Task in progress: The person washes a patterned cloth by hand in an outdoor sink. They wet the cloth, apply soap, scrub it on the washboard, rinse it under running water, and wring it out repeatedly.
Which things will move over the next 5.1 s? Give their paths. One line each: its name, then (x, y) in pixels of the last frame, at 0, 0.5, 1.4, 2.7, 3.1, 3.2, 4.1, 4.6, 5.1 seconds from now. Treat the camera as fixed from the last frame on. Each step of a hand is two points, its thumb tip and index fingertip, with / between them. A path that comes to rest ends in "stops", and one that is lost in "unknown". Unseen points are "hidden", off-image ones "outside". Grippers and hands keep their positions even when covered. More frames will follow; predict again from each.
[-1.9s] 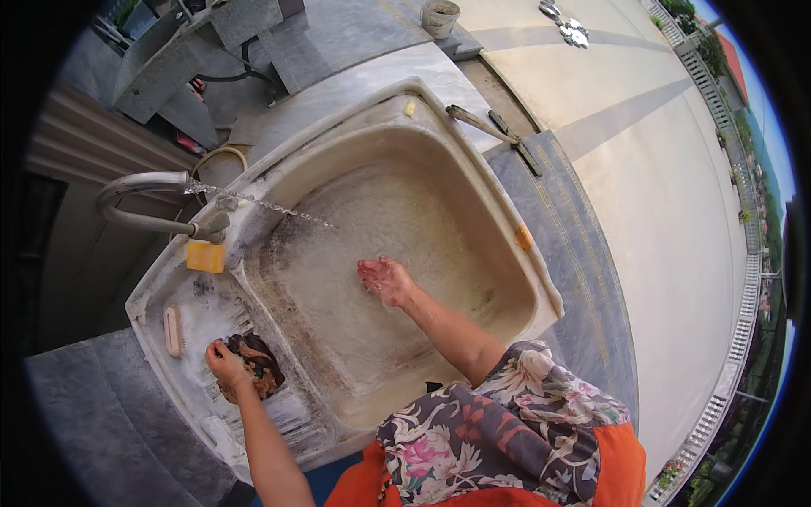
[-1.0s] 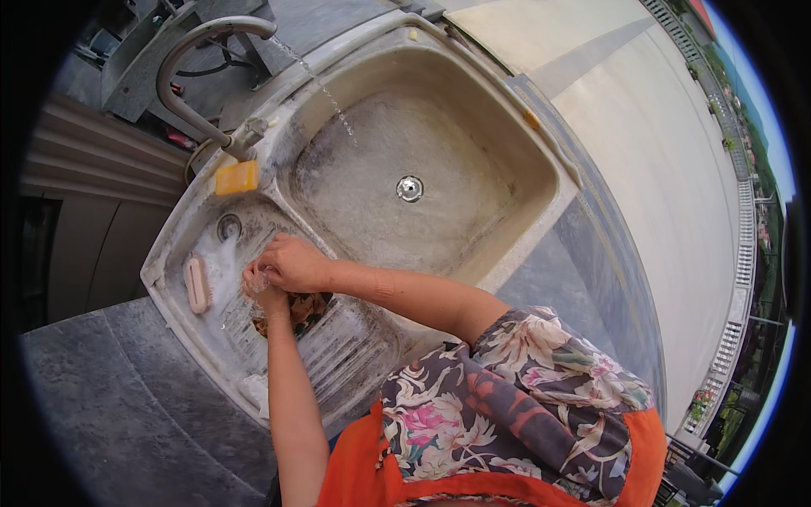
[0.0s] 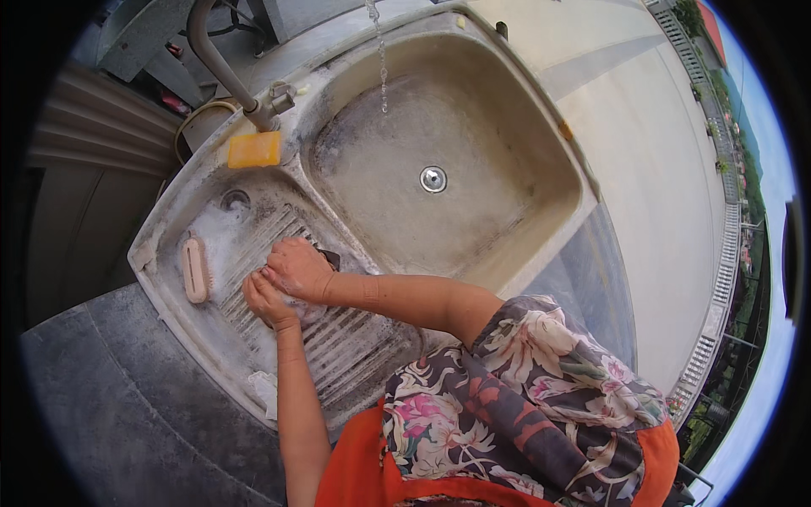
brown heart-patterned cloth: (304, 279) (323, 305) (298, 287) (380, 208) (419, 166) (405, 174) (330, 316) (330, 315) (302, 304)
left hand: (251, 279)/(260, 274) (283, 303)/(290, 297) (286, 278)/(281, 272) (312, 183)/(325, 192) (383, 201)/(361, 202) (387, 206)/(366, 211) (281, 311)/(275, 296) (281, 286)/(264, 289) (300, 306)/(305, 309)
right hand: (266, 280)/(275, 273) (296, 302)/(300, 294) (285, 293)/(285, 263) (432, 146)/(425, 162) (409, 205)/(395, 179) (427, 196)/(407, 181) (425, 201)/(417, 186) (336, 282)/(324, 280) (307, 305)/(299, 295)

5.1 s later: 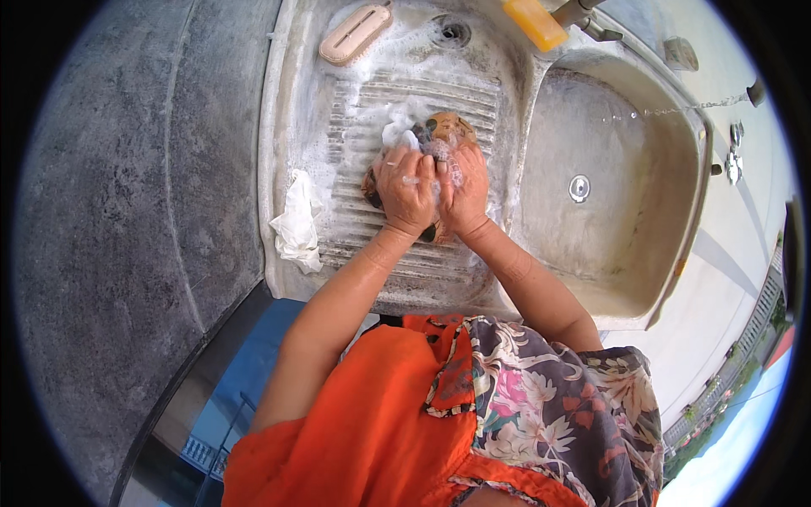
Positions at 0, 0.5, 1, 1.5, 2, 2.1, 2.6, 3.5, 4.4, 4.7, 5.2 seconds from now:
brown heart-patterned cloth: (431, 158) (429, 136) (439, 148) (438, 183) (430, 191) (416, 176) (579, 184) (547, 211) (562, 168) (562, 163) (610, 187)
left hand: (430, 157)/(425, 164) (425, 102)/(418, 98) (435, 97)/(431, 105) (443, 202)/(434, 202) (423, 143)/(423, 155) (406, 118)/(415, 135) (556, 223)/(544, 217) (537, 159)/(549, 172) (557, 130)/(570, 140) (534, 122)/(516, 135) (615, 164)/(610, 172)
right hand: (437, 164)/(436, 149) (434, 106)/(438, 95) (441, 107)/(446, 112) (435, 212)/(446, 197) (434, 151)/(438, 157) (438, 127)/(436, 143) (615, 211)/(619, 215) (521, 200)/(532, 188) (572, 129)/(578, 136) (599, 156)/(611, 157) (634, 137)/(638, 148)

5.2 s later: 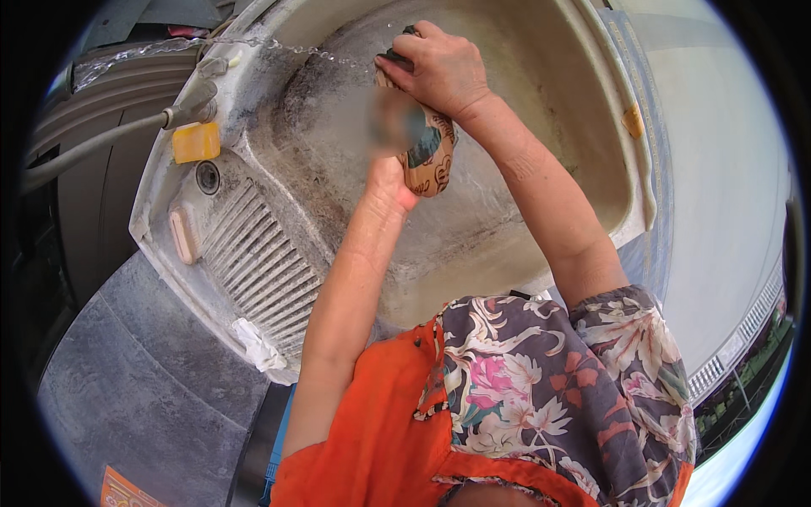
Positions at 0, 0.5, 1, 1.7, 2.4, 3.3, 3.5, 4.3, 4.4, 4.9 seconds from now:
brown heart-patterned cloth: (421, 137) (431, 142) (429, 166) (426, 155) (422, 159) (410, 169) (399, 191) (385, 167) (392, 165) (395, 112)
left hand: (401, 109)/(424, 108) (335, 139)/(316, 140) (360, 169)/(351, 147) (363, 126)/(395, 122) (366, 131)/(388, 132) (355, 146)/(339, 145) (338, 158)/(380, 148) (320, 166)/(351, 137) (327, 149)/(352, 124) (409, 202)/(394, 178)
right hand: (380, 63)/(405, 59) (454, 274)/(445, 255) (441, 98)/(427, 71) (413, 72)/(424, 59) (386, 98)/(410, 96) (431, 145)/(438, 115) (336, 259)/(345, 243) (316, 259)/(325, 243) (318, 223)/(328, 213) (441, 197)/(442, 183)

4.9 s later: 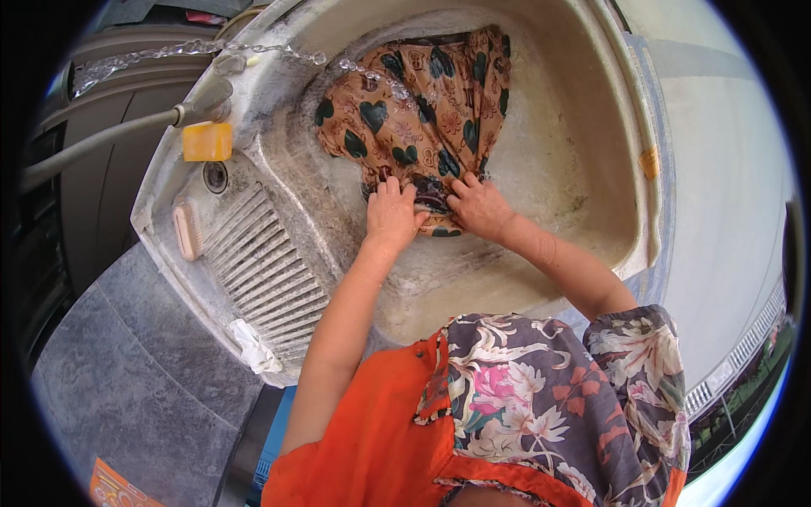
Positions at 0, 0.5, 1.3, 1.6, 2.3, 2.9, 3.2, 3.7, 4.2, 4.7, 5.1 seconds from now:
brown heart-patterned cloth: (418, 120) (451, 192) (448, 177) (443, 174) (442, 154) (442, 158) (449, 140) (452, 139) (441, 155) (447, 157) (445, 182)
metal faucet handle: (213, 94) (213, 94) (213, 94) (213, 94) (213, 94) (213, 94) (217, 96) (224, 101) (218, 111) stops
left hand: (424, 216)/(411, 190) (408, 172)/(404, 160) (395, 128)/(393, 115) (388, 133)/(377, 125) (372, 122)/(361, 121) (376, 139)/(372, 130) (389, 136)/(376, 119) (395, 148)/(377, 131) (380, 136)/(378, 127) (378, 130)/(370, 117) (357, 175)/(346, 167)
right hand: (457, 214)/(459, 200) (486, 136)/(482, 127) (461, 107)/(461, 100) (452, 95)/(456, 97) (443, 43)/(442, 41) (342, 123)/(321, 99) (217, 115)/(213, 91) (248, 117)/(228, 114) (448, 76)/(453, 54) (442, 104)/(423, 68) (481, 120)/(491, 106)

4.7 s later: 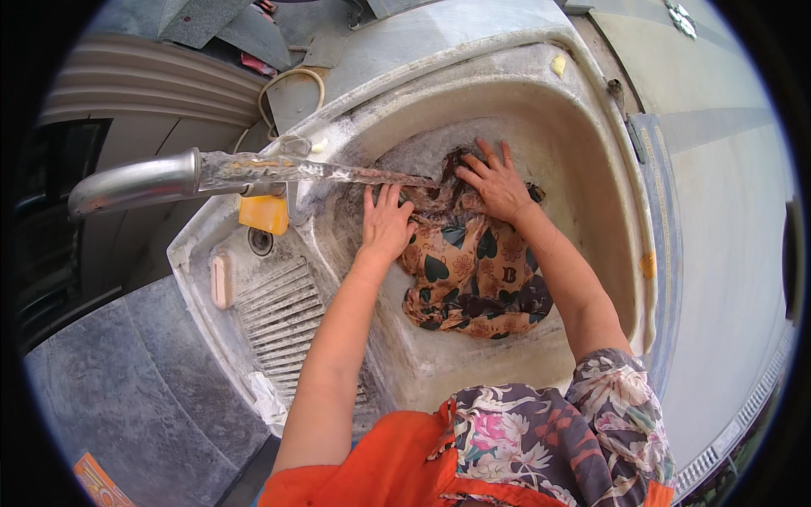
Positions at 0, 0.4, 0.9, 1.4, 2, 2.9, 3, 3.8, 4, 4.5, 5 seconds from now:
brown heart-patterned cloth: (471, 253) (468, 277) hidden (464, 227) (474, 226) (469, 390) (446, 418) (308, 355) (318, 335) (314, 314) (316, 330)
left hand: (413, 222)/(407, 209) (391, 262)/(383, 254) unknown
right hand: (472, 204)/(459, 169) (504, 223)/(515, 210) unknown

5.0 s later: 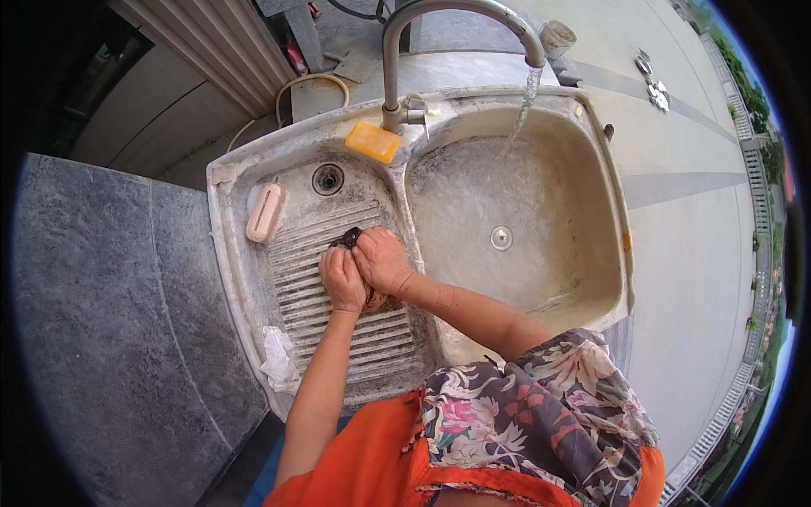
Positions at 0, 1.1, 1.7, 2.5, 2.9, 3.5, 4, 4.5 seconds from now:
brown heart-patterned cloth: (367, 276) (367, 291) (364, 304) (431, 258) (481, 189) (482, 189) (488, 253) (482, 231)
left hand: (347, 253)/(348, 260) (347, 262)/(348, 267) (376, 318)/(375, 320) (407, 206)/(410, 220) (442, 205)/(428, 211) (460, 179)/(467, 179) (440, 208)/(429, 211) (426, 203)/(417, 207)
right hand: (355, 252)/(361, 250) (354, 266)/(359, 261) (376, 324)/(379, 316) (468, 211)/(465, 217) (517, 215)/(535, 205) (500, 175)/(512, 168) (501, 213)/(507, 205) (513, 193)/(525, 184)

